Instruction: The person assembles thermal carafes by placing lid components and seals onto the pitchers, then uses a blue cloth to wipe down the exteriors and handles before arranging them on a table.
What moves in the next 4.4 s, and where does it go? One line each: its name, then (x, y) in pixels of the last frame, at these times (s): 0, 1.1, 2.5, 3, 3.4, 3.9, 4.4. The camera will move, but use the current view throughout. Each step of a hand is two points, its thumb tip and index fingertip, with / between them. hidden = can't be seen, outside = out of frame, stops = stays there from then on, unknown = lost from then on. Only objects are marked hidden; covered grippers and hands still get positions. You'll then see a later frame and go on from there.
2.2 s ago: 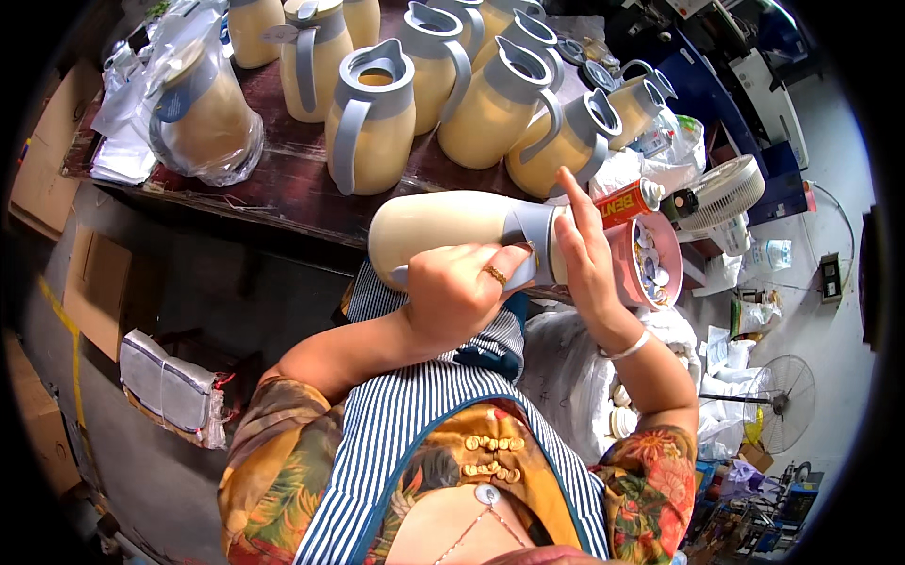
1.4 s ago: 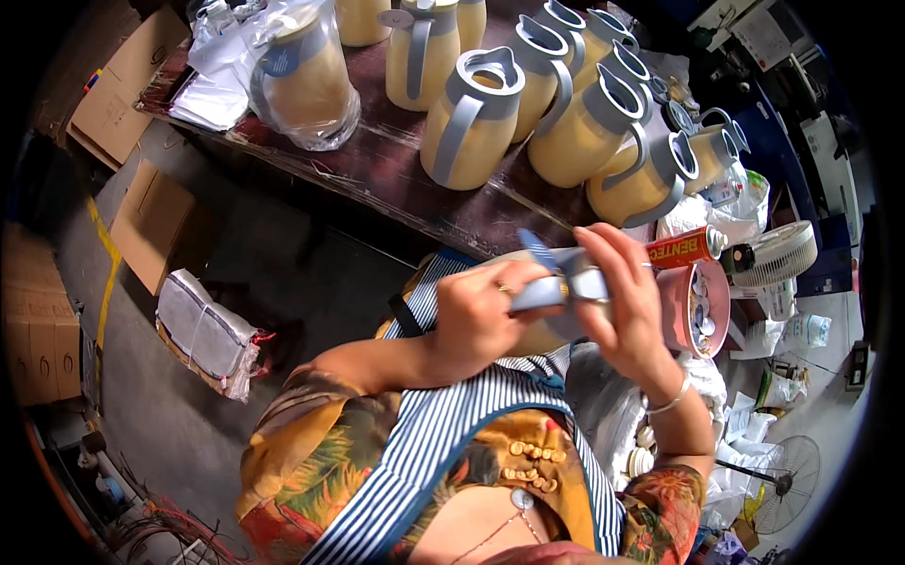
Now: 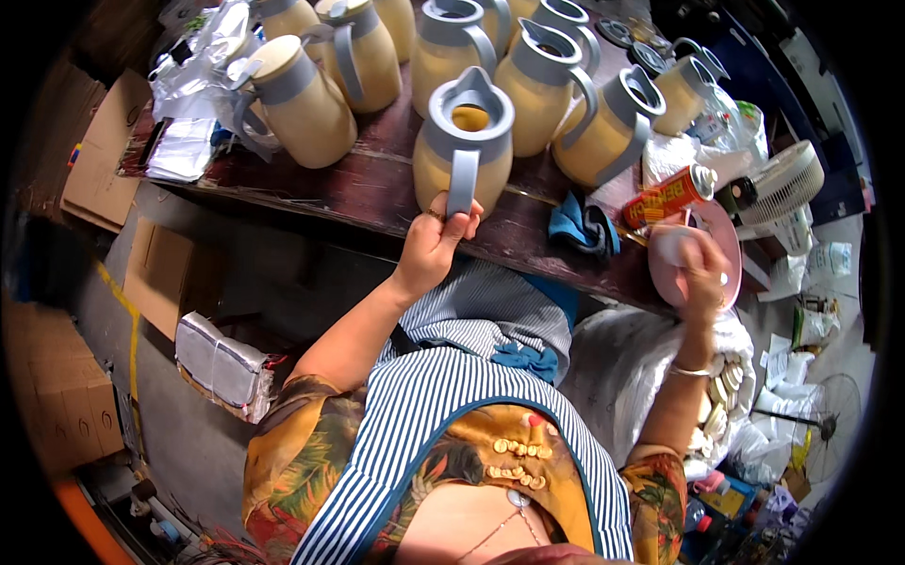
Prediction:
cream carafe with grey handle: (464, 148) (488, 168) (462, 186) (465, 204) (477, 204) (481, 205) (493, 250)
cream carafe lid: hidden hidden hidden hidden hidden (668, 403) (566, 267)
round tag with yellow string: (673, 247) (524, 229) hidden hidden hidden hidden (477, 234)
left hand: (464, 211)/(473, 206) (415, 183)/(428, 184) (404, 173)/(392, 151) (410, 205)/(404, 175) (443, 210)/(425, 176) (449, 211)/(430, 177) (488, 298)/(487, 257)
right hand: (683, 240)/(676, 230) (540, 220)/(529, 210) (678, 375)/(690, 355) (680, 404)/(706, 392) (659, 406)/(678, 388) (657, 401)/(668, 390) (581, 226)/(579, 155)

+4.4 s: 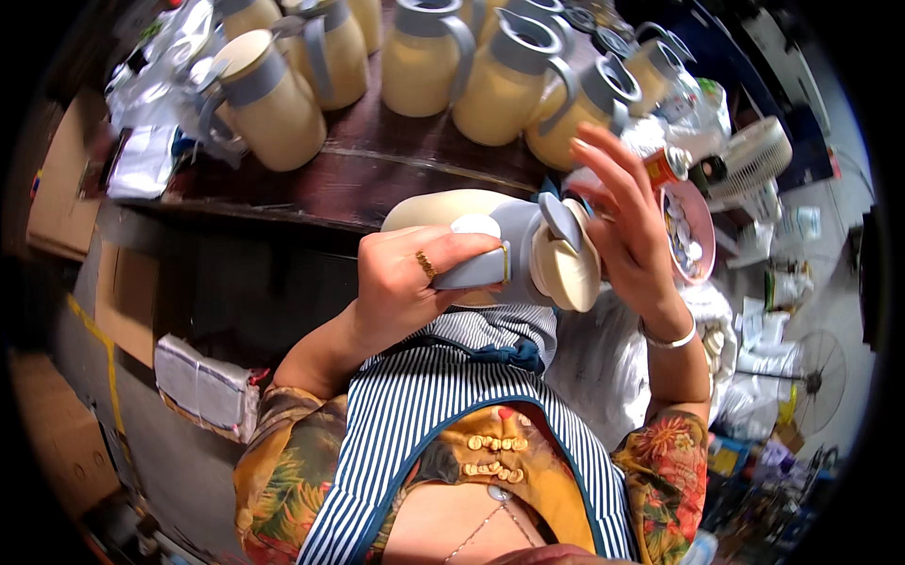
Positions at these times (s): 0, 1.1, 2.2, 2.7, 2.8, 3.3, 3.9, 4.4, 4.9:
cream carafe with grey handle: (488, 243) (426, 303) (261, 105) stops
cream carafe with grey handle: (420, 56) (420, 56) (420, 56) (415, 76) (415, 93) (414, 131) (435, 142) stops
cream carafe with grey handle: (331, 54) (331, 54) (331, 54) (315, 32) (316, 30) (323, 42) stops
cream carafe lid: (568, 256) (503, 271) (232, 60) stops
round tag with yellow string: hidden hidden hidden hidden hidden hidden (706, 210) (521, 252) (446, 146)
left hand: (490, 292)/(489, 251) (443, 270)/(445, 235) (230, 110)/(203, 105) (350, 40)/(346, 54) (342, 42)/(339, 54) (406, 177)/(406, 181) (415, 203)/(397, 177) (423, 269)/(429, 272) (436, 170)/(425, 130)
right hand: (583, 216)/(578, 147) (517, 354)/(465, 343) (346, 86)/(350, 66) (436, 98)/(436, 92) (443, 131)/(442, 122) (680, 213)/(683, 217) (712, 207)/(714, 209) (532, 247)/(536, 240) (467, 143)/(464, 129)

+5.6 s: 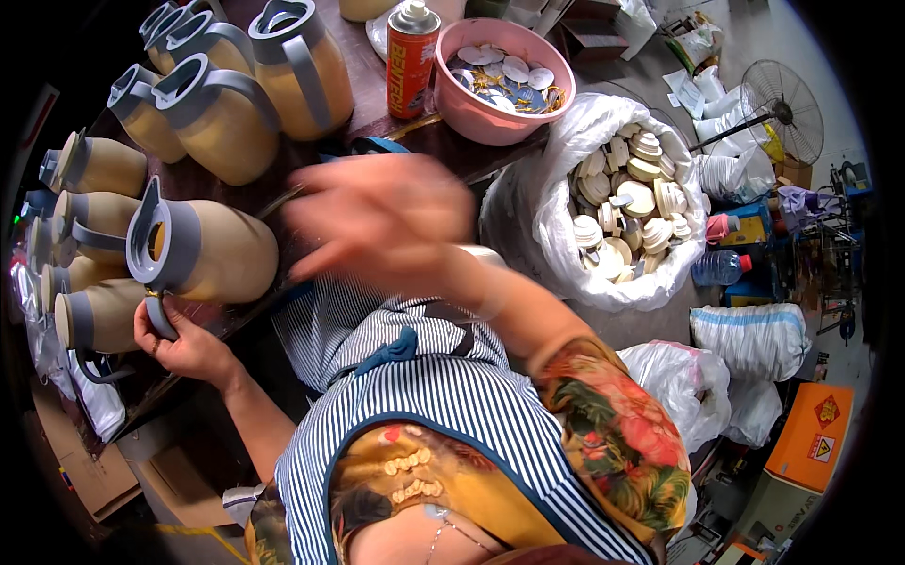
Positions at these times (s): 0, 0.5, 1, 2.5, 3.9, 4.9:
cream carafe with grey handle: (209, 250) (218, 261) (211, 296) (237, 361) (124, 265) (124, 265)
cream carafe with grey handle: (219, 124) (219, 124) (219, 124) (219, 124) (233, 195) (206, 233)
cream carafe lid: hidden (611, 187) (231, 239) (230, 331) (77, 259) (77, 259)
round tag with yellow string: hidden hidden (192, 305) (218, 301) hidden hidden
round tag with yellow string: hidden hidden hidden hidden (478, 57) (350, 260)
left hand: (166, 302)/(149, 305) (180, 302)/(159, 297) (226, 329)/(203, 329) (227, 352)/(210, 332) (258, 261)/(253, 255) (341, 272)/(343, 265)
right hand: (322, 251)/(325, 216) (607, 192)/(608, 155) (186, 236)/(197, 160) (333, 393)/(294, 413) (483, 53)/(484, 47) (368, 253)/(357, 249)

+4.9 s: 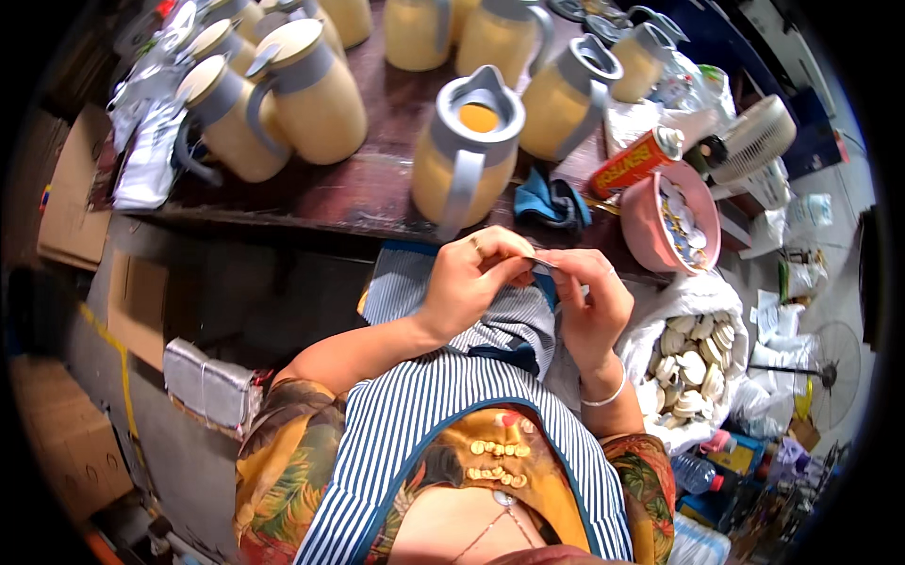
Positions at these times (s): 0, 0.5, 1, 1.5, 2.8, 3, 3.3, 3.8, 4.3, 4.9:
cream carafe with grey handle: (467, 153) (467, 153) (467, 153) (437, 163) (464, 200) (496, 233) (477, 241) (444, 272) (407, 172) (425, 156)
cream carafe lid: hidden hidden hidden hidden (684, 348) (685, 262) (528, 232) (507, 252) (524, 147) (429, 105)
round tag with yellow string: (540, 264) (504, 199) hidden hidden hidden (458, 206) (437, 216) hidden hidden (421, 168)
left hand: (521, 266)/(526, 263) (368, 169)/(379, 177) (434, 144)/(456, 144) (383, 179)/(363, 163) (426, 213)/(402, 200) (467, 263)/(452, 231) (457, 274)/(436, 241) (463, 267)/(439, 230) (487, 201)/(477, 193) (414, 162)/(385, 167)
right hand: (560, 270)/(560, 262) (520, 198)/(524, 191) (410, 198)/(445, 142) (677, 297)/(681, 286) (674, 343)/(693, 328) (646, 289)/(674, 262) (547, 316)/(538, 208) (507, 331)/(476, 248) (491, 125)/(487, 67) (449, 150)/(419, 71)

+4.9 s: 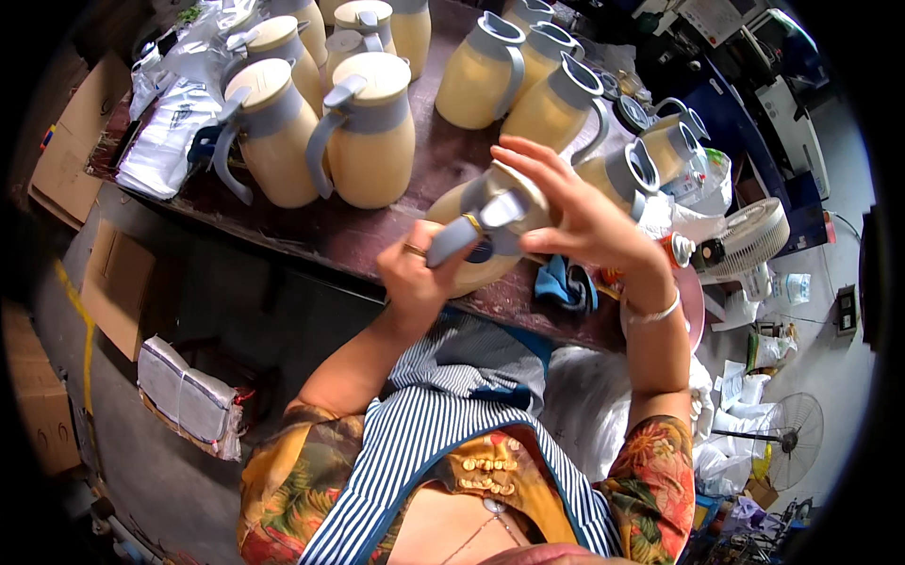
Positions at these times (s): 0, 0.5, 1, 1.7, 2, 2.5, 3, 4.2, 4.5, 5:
cream carafe with grey handle: (478, 233) (415, 107) (418, 97) stops
cream carafe with grey handle: (552, 109) (495, 129) (519, 189) (513, 231) (513, 231) (513, 231) (513, 231) (513, 231) (513, 231) (439, 244)
cream carafe lid: (515, 202) (419, 56) (430, 40) stops
round tag with yellow string: hidden hidden hidden (636, 318) (563, 347) (550, 262) (534, 234) (480, 245) hidden hidden
left hand: (473, 243)/(444, 240) (365, 99)/(354, 107) (487, 258)/(475, 228) (598, 369)/(597, 337) (485, 350)/(485, 358) (446, 227)/(464, 225) (475, 219)/(485, 173) (462, 233)/(511, 238) (514, 251)/(488, 198) (378, 233)/(372, 209)
right hand: (521, 249)/(506, 159) (507, 172)/(507, 151) (684, 296)/(685, 301) (645, 330)/(651, 325) (595, 347)/(594, 335) (568, 266)/(567, 259) (538, 239)/(541, 229) (487, 281)/(515, 254) (476, 251)/(496, 244) (643, 404)/(668, 399)

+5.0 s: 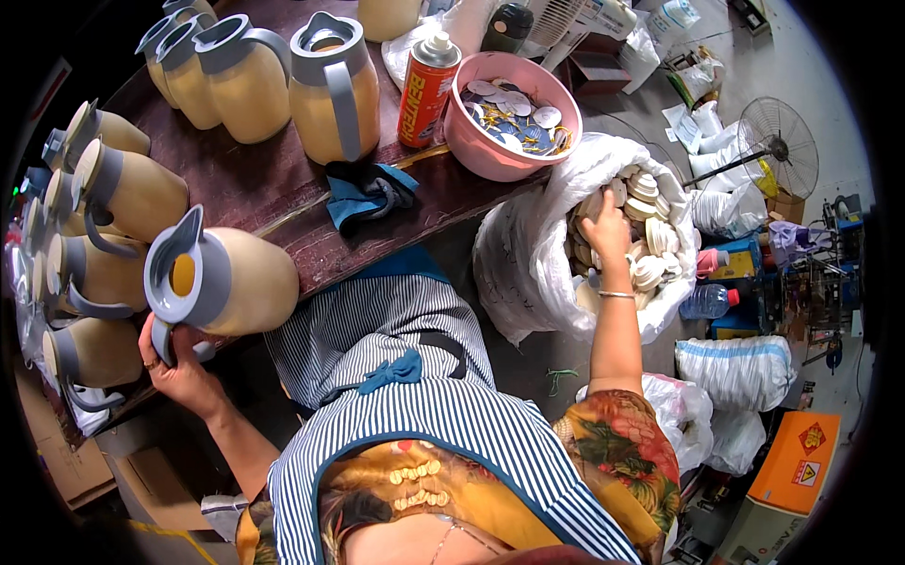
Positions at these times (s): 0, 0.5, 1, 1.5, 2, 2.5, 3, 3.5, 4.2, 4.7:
cream carafe with grey handle: (226, 280) (265, 285) (200, 342) (193, 389) (170, 337) (203, 305) (135, 297) stops
cream carafe with grey handle: (334, 92) (334, 92) (334, 92) (334, 92) (334, 92) (334, 92) (272, 153) (260, 214) stops
cream carafe lid: (600, 206) (522, 248) (216, 314) (184, 354) (223, 234) (218, 255) (79, 297) stops
round tag with yellow string: hidden hidden (183, 335) (186, 330) (190, 325) (189, 309) hidden hidden hidden hidden
round tag with yellow string: hidden hidden hidden hidden hidden hidden hidden (513, 95) (551, 97) (340, 339)
left hand: (175, 327)/(158, 316) (229, 344)/(212, 338) (224, 365)/(186, 355) (209, 351)/(173, 332) (223, 336)/(199, 325) (227, 332)/(193, 333) (151, 323)/(116, 332) (255, 278)/(245, 274) (387, 325)/(347, 271) (307, 336)/(329, 329)
right hand: (588, 219)/(611, 195) (603, 238)/(580, 178) (280, 365)/(209, 321) (198, 412)/(133, 371) (170, 250)/(148, 202) (223, 325)/(161, 256) (269, 225)/(268, 193) (513, 102)/(524, 85) (556, 91)/(554, 82) (359, 337)/(337, 338)

